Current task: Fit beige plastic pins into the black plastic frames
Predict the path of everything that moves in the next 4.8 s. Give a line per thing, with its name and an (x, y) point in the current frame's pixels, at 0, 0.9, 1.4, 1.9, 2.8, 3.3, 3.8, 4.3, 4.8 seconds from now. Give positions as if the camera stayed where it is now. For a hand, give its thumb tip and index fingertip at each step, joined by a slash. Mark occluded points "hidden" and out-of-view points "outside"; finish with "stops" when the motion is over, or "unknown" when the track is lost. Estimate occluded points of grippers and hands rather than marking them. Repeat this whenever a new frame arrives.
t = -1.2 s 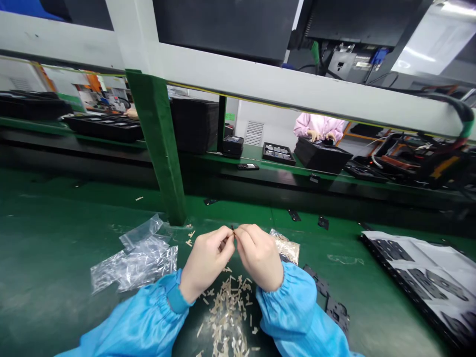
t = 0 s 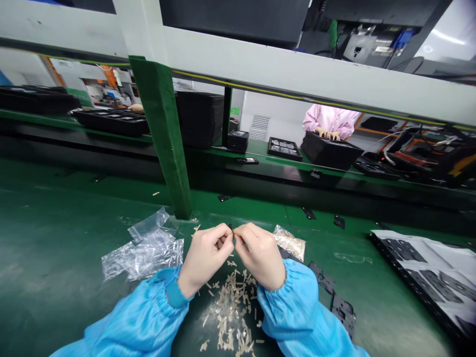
beige strip of small parts: (233, 232) (232, 236) (232, 236) (231, 235) (231, 241) (233, 240) (234, 242) (228, 241) (229, 247)
left hand: (229, 237)/(230, 248) (228, 240)/(227, 253) (227, 239)/(226, 253) (225, 241)/(225, 253) (224, 242)/(221, 256) (225, 246)/(222, 258) (225, 247)/(222, 261) (222, 245)/(217, 256) (225, 250)/(218, 258)
right hand: (237, 234)/(231, 239) (237, 237)/(234, 246) (236, 238)/(233, 244) (236, 239)/(231, 243) (240, 242)/(235, 245) (239, 241)/(232, 245) (240, 244)/(233, 249) (250, 239)/(243, 248) (241, 251)/(229, 254)

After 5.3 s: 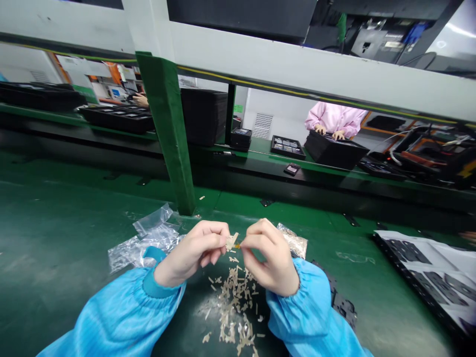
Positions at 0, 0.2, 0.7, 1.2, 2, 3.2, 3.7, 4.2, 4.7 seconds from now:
beige strip of small parts: (231, 241) (226, 230) (218, 225) (216, 217) (234, 227) (240, 241) (238, 243) (236, 243) (230, 247)
black plastic frame: (266, 202) (266, 202) (266, 202) (277, 189) (233, 207) (238, 220) (236, 220) (237, 220) (235, 223)
left hand: (229, 239)/(223, 249) (226, 231)/(220, 242) (215, 226)/(207, 242) (215, 216)/(209, 233) (230, 228)/(232, 239) (229, 241)/(235, 248) (228, 241)/(233, 252) (226, 241)/(232, 254) (222, 244)/(224, 259)
right hand: (249, 244)/(240, 250) (251, 238)/(250, 244) (267, 199)/(267, 195) (272, 197)/(274, 193) (254, 222)/(254, 228) (250, 230)/(254, 236) (249, 231)/(254, 236) (249, 234)/(255, 239) (250, 236)/(256, 244)

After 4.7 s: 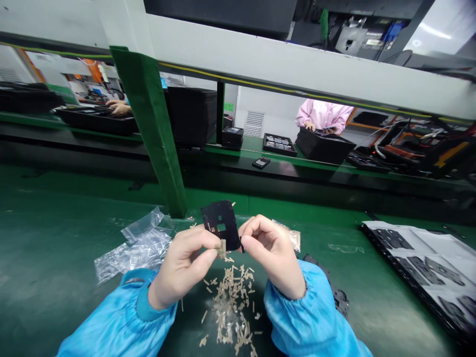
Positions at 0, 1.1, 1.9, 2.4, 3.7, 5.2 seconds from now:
beige strip of small parts: (222, 249) (217, 258) (222, 252) (224, 251) (210, 257) (228, 227)
black plastic frame: (222, 225) (225, 236) (231, 236) (228, 234) (227, 238) (278, 210)
left hand: (213, 247)/(216, 261) (217, 254)/(217, 271) (221, 250)/(220, 269) (224, 250)/(222, 264) (210, 253)/(205, 274) (225, 229)/(225, 238)
right hand: (241, 236)/(247, 244) (241, 252)/(246, 255) (242, 251)/(245, 262) (242, 247)/(243, 259) (231, 261)/(239, 273) (234, 225)/(231, 231)

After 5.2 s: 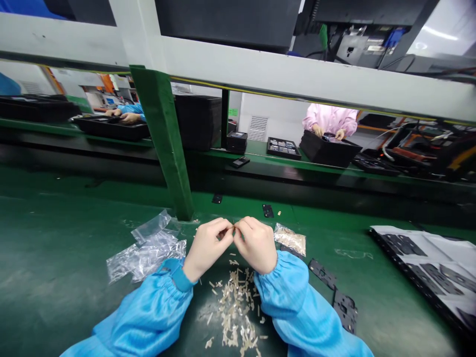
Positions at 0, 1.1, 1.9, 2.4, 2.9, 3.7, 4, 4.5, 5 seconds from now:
beige strip of small parts: (234, 229) (231, 234) (230, 241) (210, 216) (202, 210) (229, 223) (236, 236) (237, 241) (236, 244)
black plastic frame: (217, 198) (217, 198) (217, 198) (236, 201) (241, 191) (228, 206) (231, 212) (232, 218) (232, 219)
left hand: (230, 231)/(230, 240) (226, 233)/(225, 246) (227, 240)/(222, 250) (209, 215)/(204, 226) (199, 210)/(195, 221) (225, 225)/(228, 237) (228, 236)/(235, 243) (229, 241)/(238, 247) (227, 242)/(236, 250)
right hand: (239, 227)/(236, 234) (242, 231)/(237, 238) (238, 239)/(231, 246) (239, 203)/(240, 199) (236, 200)/(239, 195) (251, 216)/(251, 219) (250, 222)/(252, 226) (251, 227)/(251, 233) (253, 228)/(253, 235)

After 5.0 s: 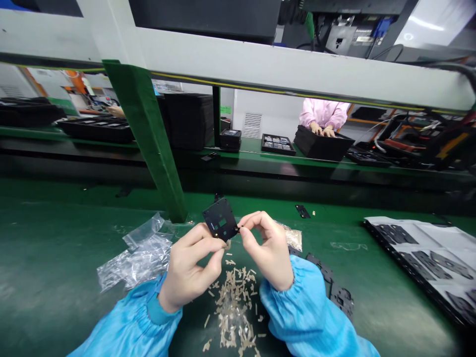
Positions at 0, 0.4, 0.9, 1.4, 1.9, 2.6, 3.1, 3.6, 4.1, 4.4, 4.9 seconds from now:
beige strip of small parts: (227, 246) (226, 248) (227, 253) (226, 254) (220, 254) (212, 255) (209, 254) (216, 252) (220, 242) (219, 244) (224, 240)
black plastic frame: (221, 220) (220, 222) (220, 225) (222, 229) (221, 226) (222, 229) (224, 234) (233, 232) (231, 229) (233, 230) (228, 218)
left hand: (218, 244)/(227, 252) (217, 246)/(227, 254) (218, 250)/(230, 257) (217, 251)/(228, 259) (210, 250)/(221, 262) (209, 251)/(216, 265) (210, 253)/(213, 266) (214, 249)/(213, 266) (219, 242)/(218, 259) (218, 245)/(216, 259) (216, 237)/(220, 249)
right hand: (244, 228)/(245, 235) (244, 230)/(245, 237) (242, 235)/(242, 243) (240, 233)/(244, 240) (242, 236)/(245, 243) (241, 247)/(247, 253) (234, 255)/(244, 252) (243, 248)/(244, 259) (246, 243)/(239, 245) (225, 260)/(234, 241) (241, 226)/(244, 239)

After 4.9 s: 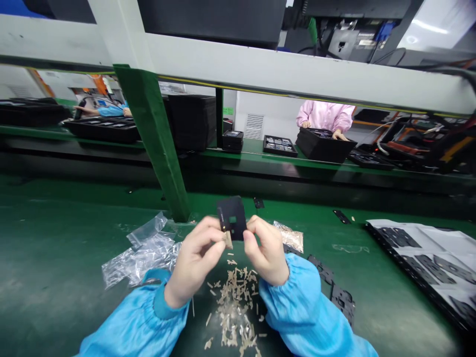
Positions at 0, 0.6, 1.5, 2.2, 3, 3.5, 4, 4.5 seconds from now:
beige strip of small parts: (228, 239) (204, 210) (204, 212) (231, 227) (226, 227) (225, 226) (227, 235) (220, 232)
black plastic frame: (232, 217) hidden hidden (278, 209) stops
black plastic frame: (258, 202) hidden hidden (236, 217) (222, 211) (219, 211) (226, 216) (221, 217)
left hand: (220, 236)/(224, 247) (202, 212)/(204, 222) (201, 212)/(203, 225) (230, 228)/(229, 240) (226, 230)/(230, 239) (221, 229)/(224, 241) (222, 239)/(227, 249) (215, 233)/(216, 248)
right hand: (244, 225)/(246, 239) (262, 201)/(266, 198) (254, 189)/(256, 183) (245, 207)/(239, 210) (233, 229)/(227, 229) (242, 228)/(234, 232) (232, 238)/(228, 241) (242, 234)/(238, 247)

